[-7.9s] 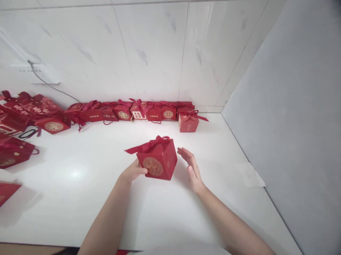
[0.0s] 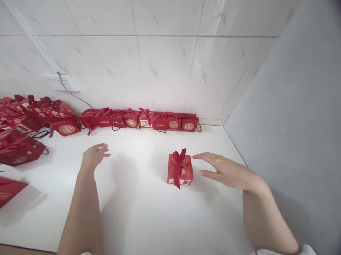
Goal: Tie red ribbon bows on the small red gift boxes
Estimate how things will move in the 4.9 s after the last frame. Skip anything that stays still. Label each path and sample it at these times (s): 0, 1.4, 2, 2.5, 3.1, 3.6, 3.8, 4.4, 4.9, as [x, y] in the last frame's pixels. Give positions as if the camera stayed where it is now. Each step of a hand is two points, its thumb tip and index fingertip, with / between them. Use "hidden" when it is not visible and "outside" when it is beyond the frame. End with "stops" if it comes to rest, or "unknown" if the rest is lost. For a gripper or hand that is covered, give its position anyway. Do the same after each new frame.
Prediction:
right hand: [202, 171]/[193, 159] [190, 163]/[186, 157] [199, 183]/[198, 187] [187, 165]/[183, 169] [192, 177]/[194, 181] [189, 181]/[183, 184] [187, 181]/[181, 182] [195, 174]/[203, 182] [192, 187]/[195, 194]

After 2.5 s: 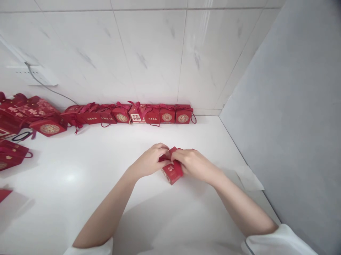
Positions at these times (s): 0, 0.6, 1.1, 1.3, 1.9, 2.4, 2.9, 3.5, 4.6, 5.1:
left hand: [168, 161]/[172, 161] [172, 155]/[171, 153] [177, 160]/[177, 151] [176, 160]/[178, 151] [176, 163]/[178, 153] [177, 163]/[177, 153] [178, 166]/[177, 159] [178, 167]/[177, 160] [159, 173]/[163, 163] [159, 165]/[160, 156]
right hand: [180, 161]/[176, 165] [186, 173]/[187, 177] [182, 177]/[176, 180] [180, 177]/[174, 178] [188, 169]/[196, 178] [186, 182]/[189, 189] [189, 170]/[183, 166] [181, 169]/[178, 160] [179, 179]/[180, 158] [178, 178]/[178, 159]

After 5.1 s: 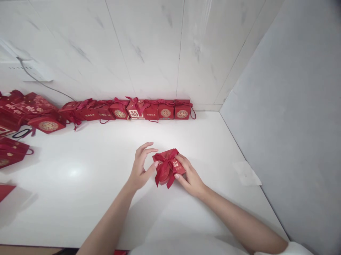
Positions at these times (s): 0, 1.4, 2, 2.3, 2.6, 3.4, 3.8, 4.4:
small red gift box with ribbon bow: [169, 166] [166, 166] [163, 169] [162, 165] [162, 164] [158, 160] [158, 160] [166, 147]
left hand: [157, 162]/[158, 153] [157, 157]/[153, 165] [165, 165]/[159, 163] [163, 161]/[159, 156] [156, 161]/[155, 159] [148, 153]/[150, 145] [147, 152]/[150, 147] [155, 154]/[151, 141]
right hand: [176, 175]/[175, 156] [179, 169]/[178, 173] [178, 172]/[175, 172] [175, 169]/[168, 159] [170, 176]/[167, 153] [166, 176]/[164, 149] [165, 175]/[165, 147] [180, 146]/[177, 136]

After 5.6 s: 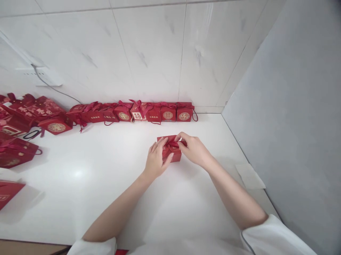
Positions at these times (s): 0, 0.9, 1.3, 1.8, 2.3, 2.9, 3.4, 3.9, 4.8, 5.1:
small red gift box with ribbon bow: [170, 149] [170, 149] [170, 149] [169, 149] [169, 150] [168, 149] [163, 149] [159, 149] [163, 153] [161, 151]
left hand: [171, 155]/[167, 140] [172, 160]/[172, 148] [169, 161]/[168, 155] [163, 153]/[162, 146] [168, 162]/[171, 162] [164, 160]/[164, 162] [143, 148]/[150, 144] [153, 151]/[150, 140] [159, 156]/[152, 142] [155, 154]/[151, 142]
right hand: [181, 144]/[177, 144] [184, 144]/[180, 145] [181, 150]/[175, 147] [180, 149]/[175, 139] [174, 148]/[168, 146] [172, 160]/[172, 133] [172, 158]/[166, 131] [169, 151]/[166, 148] [168, 151]/[166, 154] [167, 152]/[165, 147]

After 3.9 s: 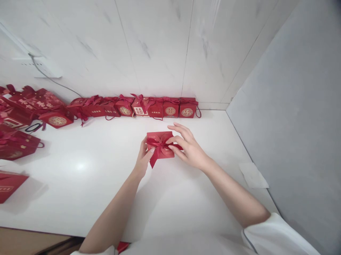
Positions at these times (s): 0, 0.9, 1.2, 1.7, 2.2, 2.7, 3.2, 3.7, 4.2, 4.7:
small red gift box with ribbon bow: [160, 145] [164, 149] [162, 147] [155, 146] [153, 145] [161, 149] [165, 139] [163, 141] [169, 138] [171, 139]
left hand: [154, 147]/[151, 136] [161, 152]/[154, 138] [157, 150]/[152, 137] [145, 145]/[159, 140] unknown
right hand: [171, 148]/[168, 144] [170, 147]/[168, 150] [169, 148]/[168, 143] [168, 149]/[172, 149] [167, 151]/[171, 151] [171, 142]/[173, 141] [171, 146]/[170, 133] [170, 146]/[169, 135] [180, 143]/[177, 134] [178, 143]/[177, 134]

